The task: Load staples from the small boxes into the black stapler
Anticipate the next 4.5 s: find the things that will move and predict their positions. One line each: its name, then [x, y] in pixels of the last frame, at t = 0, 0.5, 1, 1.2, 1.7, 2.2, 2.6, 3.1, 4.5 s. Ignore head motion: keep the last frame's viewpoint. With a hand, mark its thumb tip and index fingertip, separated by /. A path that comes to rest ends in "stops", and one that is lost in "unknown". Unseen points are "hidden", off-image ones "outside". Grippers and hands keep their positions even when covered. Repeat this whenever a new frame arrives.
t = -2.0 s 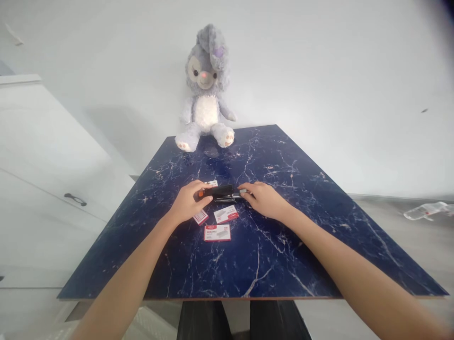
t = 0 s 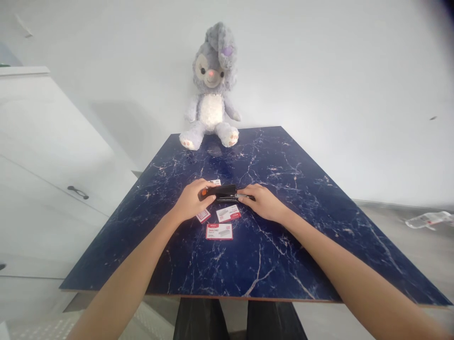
black stapler with orange button: [219, 193] [221, 193] [221, 192] [222, 193] [222, 194] [235, 191] [239, 194] stops
small red and white staple box: [203, 215] [203, 215] [203, 215] [203, 215] [203, 215] [203, 215] [203, 215] [210, 208] [226, 205]
left hand: [214, 196]/[218, 188] [214, 196]/[218, 188] [216, 195]/[218, 188] [218, 196]/[219, 189] [218, 197]/[219, 190] [234, 203]/[235, 190] [215, 193]/[219, 192] [210, 216]/[211, 204] [234, 216]/[225, 209]
right hand: [241, 197]/[235, 195] [245, 198]/[239, 192] [246, 206]/[246, 204] [241, 206]/[241, 202] [239, 205]/[242, 206] [242, 190]/[242, 195] [247, 190]/[240, 189] [238, 213]/[235, 215] [247, 195]/[241, 179]

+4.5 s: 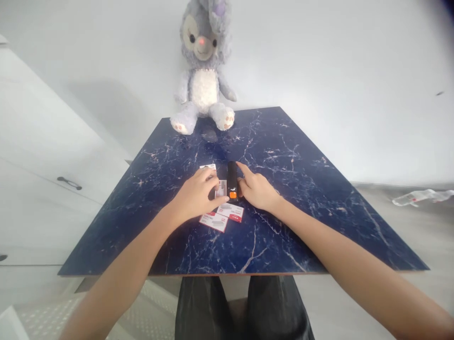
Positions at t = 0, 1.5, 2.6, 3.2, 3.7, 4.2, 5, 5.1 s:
white staple box with red corner: [231, 212] [262, 245] [221, 190] [221, 191] hidden hidden hidden hidden
white staple box with red stripe: [214, 221] [214, 221] [214, 221] [215, 234] [215, 193] [220, 189] stops
left hand: [228, 200]/[219, 193] [263, 262]/[262, 237] [226, 206]/[224, 164] [211, 175]/[210, 155] [203, 168]/[208, 162] [220, 203]/[214, 189] [226, 205]/[226, 173] [226, 205]/[226, 169]
right hand: [242, 179]/[236, 162] [241, 178]/[235, 162] [241, 180]/[234, 163] [224, 251]/[219, 244] [219, 211]/[215, 200] [239, 173]/[239, 175] [238, 174]/[240, 181] [238, 174]/[240, 181]

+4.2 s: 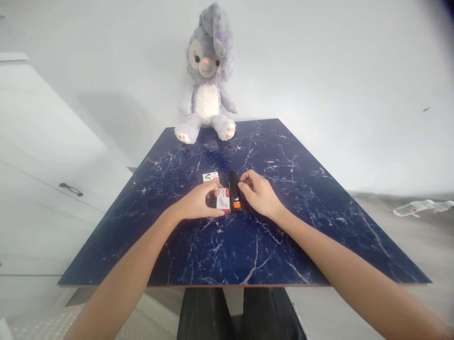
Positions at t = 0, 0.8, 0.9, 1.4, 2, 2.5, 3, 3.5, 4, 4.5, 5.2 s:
black stapler with orange button: [235, 191] [235, 190] [235, 190] [234, 191] [234, 191] [234, 191] [234, 191] [234, 190] [234, 191] [234, 191] [243, 183]
white staple box with red stripe: [223, 198] [223, 197] [223, 197] [224, 197] [224, 197] [224, 197] [223, 198] [223, 198] [223, 198] [223, 199] [232, 191]
small white staple box with black picture: [211, 177] [211, 177] [211, 177] [211, 177] [211, 177] [211, 177] [212, 178] [220, 178] [221, 179] [223, 180] [230, 175]
left hand: [223, 212]/[217, 198] [229, 214]/[229, 183] [228, 214]/[229, 179] [229, 214]/[231, 178] [230, 215]/[229, 176] [230, 215]/[230, 176] [210, 180]/[214, 174] [212, 180]/[218, 181] [216, 185]/[222, 183] [226, 217]/[221, 172] [235, 208]/[234, 170]

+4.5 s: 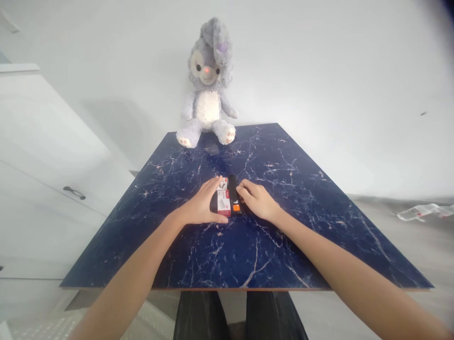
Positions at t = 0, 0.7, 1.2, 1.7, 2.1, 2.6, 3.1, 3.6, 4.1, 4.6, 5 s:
black stapler with orange button: [234, 195] [242, 187] [302, 159] [305, 164] stops
white staple box with red stripe: [223, 202] [232, 194] [292, 166] stops
small white staple box with black picture: [223, 183] [230, 178] [288, 156] stops
left hand: [226, 220]/[221, 175] [235, 211]/[234, 173] [295, 181]/[290, 150] [299, 183]/[293, 151] [280, 157]/[278, 150] [243, 153]/[242, 164] [234, 160]/[234, 175] [229, 161]/[224, 172] [196, 156]/[195, 167] [194, 150]/[193, 160] [186, 153]/[184, 161]
right hand: [239, 187]/[242, 196] [243, 186]/[248, 186] [302, 166]/[303, 160] [316, 158]/[314, 157] [329, 156]/[324, 157] [344, 160]/[334, 160] [367, 172]/[353, 167] [259, 232]/[250, 236] [195, 251]/[200, 245] [187, 266]/[186, 259] [173, 241]/[177, 233]

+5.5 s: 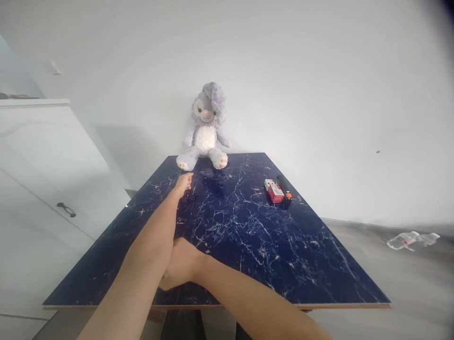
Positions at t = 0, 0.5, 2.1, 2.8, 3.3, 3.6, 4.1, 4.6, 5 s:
black stapler with orange button: [284, 190] [284, 190] [284, 190] [284, 190] [284, 190] [284, 190] [284, 190] [284, 187] [263, 189]
white staple box with red stripe: [276, 194] [276, 194] [276, 194] [276, 194] [276, 194] [276, 194] [276, 194] [275, 193] [255, 198]
small white staple box with black picture: [270, 184] [270, 184] [270, 184] [270, 184] [270, 184] [270, 184] [270, 184] [269, 184] [247, 188]
left hand: [194, 174]/[188, 177] [178, 152]/[178, 161] unknown

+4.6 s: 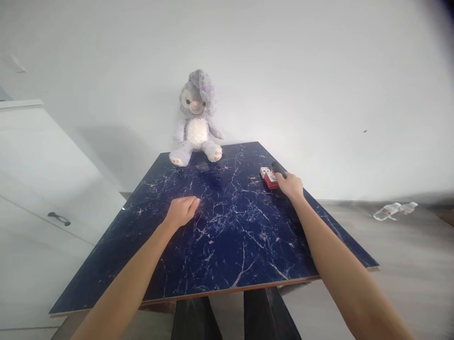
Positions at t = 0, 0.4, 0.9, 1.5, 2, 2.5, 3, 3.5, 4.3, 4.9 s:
black stapler with orange button: [279, 174] [259, 177] [185, 190] [179, 196] [183, 197] [183, 195] [184, 195] [183, 194] [196, 193] [192, 197]
white staple box with red stripe: [271, 180] [252, 187] [178, 198] [166, 200] [164, 199] [163, 198] [159, 194] [156, 188] [181, 190] [188, 191]
small white staple box with black picture: [265, 172] [244, 178] [214, 183] [172, 190] stops
left hand: [197, 201]/[194, 210] [186, 194]/[190, 203] [172, 188]/[176, 188] [172, 198]/[172, 188] [170, 196]/[165, 186] [170, 197]/[165, 186] [164, 194]/[162, 190] [160, 185]/[157, 181] [178, 191]/[182, 185] [185, 193]/[186, 186]
right hand: [278, 175]/[279, 180] [259, 180]/[260, 185] [180, 196]/[189, 190] [188, 195]/[185, 184] [200, 188]/[196, 187] [207, 189]/[202, 181] [204, 196]/[197, 192] [207, 195]/[201, 189] [210, 185]/[207, 184] [201, 186]/[200, 183]

